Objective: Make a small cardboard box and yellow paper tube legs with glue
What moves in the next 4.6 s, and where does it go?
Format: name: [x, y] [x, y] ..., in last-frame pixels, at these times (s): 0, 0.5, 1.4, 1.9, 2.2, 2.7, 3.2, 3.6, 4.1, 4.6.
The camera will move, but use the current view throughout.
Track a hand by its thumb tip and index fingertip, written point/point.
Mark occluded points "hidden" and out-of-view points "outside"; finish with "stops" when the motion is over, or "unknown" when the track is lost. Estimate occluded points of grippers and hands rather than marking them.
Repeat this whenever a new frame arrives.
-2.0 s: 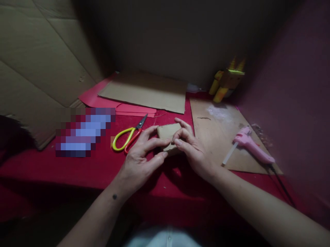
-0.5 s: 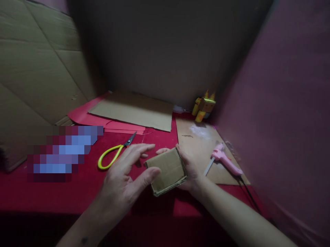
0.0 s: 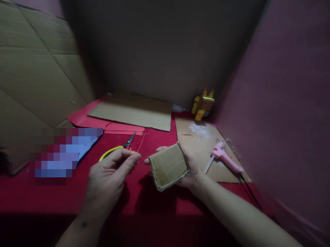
small cardboard box: [169, 167] [173, 168] [152, 154] [156, 153] [162, 149] [162, 149] [165, 145] [172, 140] [180, 134] [180, 135]
scissors with yellow and red handles: [123, 148] [123, 148] [123, 148] [123, 148] [123, 148] [123, 148] [122, 150] [116, 147] [138, 155] [145, 152]
left hand: [140, 155]/[137, 158] [130, 153]/[131, 167] [148, 162]/[143, 140] [145, 153]/[144, 139] [144, 150]/[141, 140] [144, 154]/[143, 159] [121, 156]/[117, 153] [114, 158]/[114, 144] [129, 164]/[136, 144] [135, 160]/[143, 145]
right hand: [178, 141]/[158, 151] [185, 141]/[164, 146] [156, 170]/[168, 134] [164, 163]/[163, 142] [166, 159]/[161, 143] [164, 157]/[165, 140] [172, 147]/[167, 145] [180, 142]/[172, 137] [184, 139]/[181, 130] [182, 141]/[181, 128]

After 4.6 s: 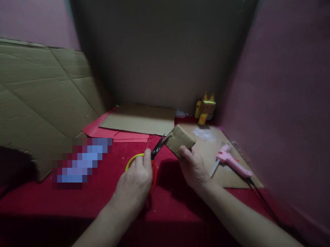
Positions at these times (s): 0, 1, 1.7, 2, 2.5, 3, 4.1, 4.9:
small cardboard box: [180, 140] [181, 140] [180, 141] [179, 140] [171, 143] [170, 138] [167, 137] [164, 140]
scissors with yellow and red handles: [149, 158] [151, 155] [151, 156] [126, 154] [117, 155] stops
left hand: [140, 166]/[148, 152] [142, 164]/[148, 148] [142, 167]/[147, 150] [127, 159]/[128, 155] [133, 139]/[135, 142] [151, 122]/[149, 130] [166, 146]/[158, 124] [164, 151]/[159, 122]
right hand: [182, 146]/[182, 134] [182, 146]/[183, 134] [182, 145]/[182, 135] [183, 144]/[181, 136] [179, 145]/[173, 139] [178, 133]/[174, 134] [168, 146]/[178, 124] [166, 162]/[185, 123]

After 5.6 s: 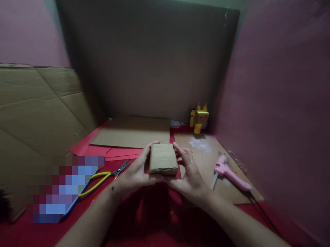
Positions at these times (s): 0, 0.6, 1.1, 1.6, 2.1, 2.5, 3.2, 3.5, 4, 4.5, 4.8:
small cardboard box: [163, 160] [168, 162] [166, 163] [161, 175] stops
left hand: [166, 177]/[160, 144] [163, 172]/[161, 145] [162, 172]/[161, 146] [157, 187]/[160, 162] [158, 182]/[158, 182] [158, 182]/[158, 183] [156, 183]/[157, 183] [154, 185]/[157, 181] [134, 163]/[133, 169] [137, 160]/[133, 178] [149, 170]/[142, 173]
right hand: [166, 178]/[173, 144] [170, 172]/[174, 147] [167, 172]/[173, 148] [161, 192]/[160, 162] [162, 185]/[162, 183] [163, 184]/[162, 183] [163, 186]/[162, 182] [168, 184]/[166, 179] [181, 162]/[181, 159] [171, 185]/[167, 156] [160, 199]/[167, 155]

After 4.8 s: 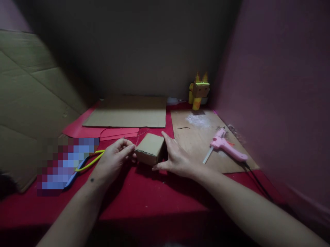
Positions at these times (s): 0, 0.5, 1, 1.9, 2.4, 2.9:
small cardboard box: [150, 150] [160, 135] [172, 132] [161, 138] [167, 136] [177, 138]
left hand: [139, 146]/[133, 150] [132, 139]/[126, 150] [135, 140]/[127, 153] [139, 142]/[131, 158] [156, 149]/[154, 151] [164, 147]/[164, 147]
right hand: [152, 171]/[159, 132] [176, 136]/[164, 130] [182, 127]/[170, 128] [176, 140]/[168, 125] [179, 129]/[173, 125] [177, 123]/[179, 125]

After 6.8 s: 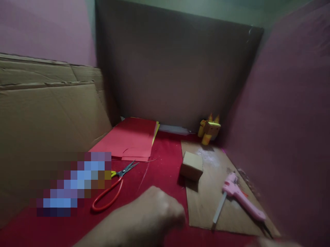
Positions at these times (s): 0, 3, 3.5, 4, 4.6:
stack of red paper sheets: [130, 139] [126, 133] [124, 132] stops
yellow paper sheet: [156, 130] [156, 130] [156, 130] [142, 135] [147, 134]
left hand: [177, 224]/[178, 231] [143, 143]/[139, 142] [144, 155]/[144, 139] [139, 144]/[140, 144] [141, 140]/[138, 140]

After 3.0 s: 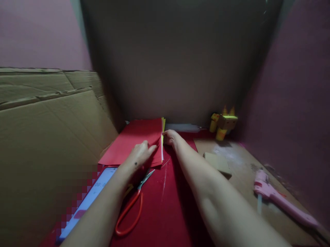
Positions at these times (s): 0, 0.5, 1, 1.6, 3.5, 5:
stack of red paper sheets: [137, 140] [135, 140] [134, 138] [135, 139] hidden [133, 130]
yellow paper sheet: [163, 129] [163, 129] [153, 139] [157, 137] [155, 146] [192, 150]
left hand: [155, 147]/[149, 146] [158, 160]/[154, 142] [151, 149]/[151, 149] [152, 145]/[148, 144] unknown

